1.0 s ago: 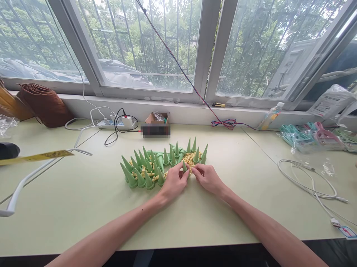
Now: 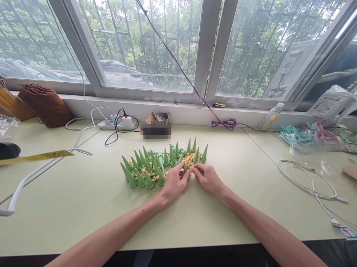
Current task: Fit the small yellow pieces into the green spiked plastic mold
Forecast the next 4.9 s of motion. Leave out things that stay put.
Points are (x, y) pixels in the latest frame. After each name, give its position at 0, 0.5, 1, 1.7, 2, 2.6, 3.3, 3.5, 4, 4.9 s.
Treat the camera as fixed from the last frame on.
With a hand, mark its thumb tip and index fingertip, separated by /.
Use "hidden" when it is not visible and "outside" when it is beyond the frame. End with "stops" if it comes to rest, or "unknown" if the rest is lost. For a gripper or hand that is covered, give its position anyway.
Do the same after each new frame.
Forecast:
right hand: (192, 168)/(193, 176) (193, 168)/(193, 176) (193, 166)/(195, 174) (194, 166)/(193, 173) (194, 166)/(198, 177) (193, 169)/(193, 172) (193, 167)/(195, 172) (193, 166)/(198, 174) (194, 165)/(201, 177) (192, 170)/(192, 171)

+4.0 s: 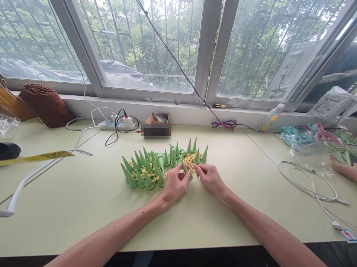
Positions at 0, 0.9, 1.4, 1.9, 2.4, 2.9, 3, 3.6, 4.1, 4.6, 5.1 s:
right hand: (194, 165)/(201, 178) (192, 170)/(192, 172) (194, 166)/(199, 178) (193, 168)/(198, 177) (193, 169)/(196, 177) (192, 171)/(195, 177) (192, 169)/(197, 179) (192, 169)/(196, 177) (192, 170)/(194, 177) (193, 168)/(199, 179) (192, 169)/(199, 179)

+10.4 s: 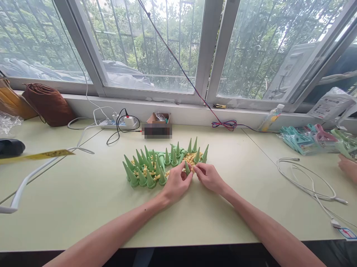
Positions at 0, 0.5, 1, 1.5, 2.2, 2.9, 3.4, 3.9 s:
left hand: (194, 173)/(192, 172) (194, 173)/(192, 173) (193, 173)/(192, 174) (194, 174)/(193, 175) (193, 175)/(192, 177) (192, 175)/(192, 176) (192, 175)/(192, 176) (191, 177)/(190, 179)

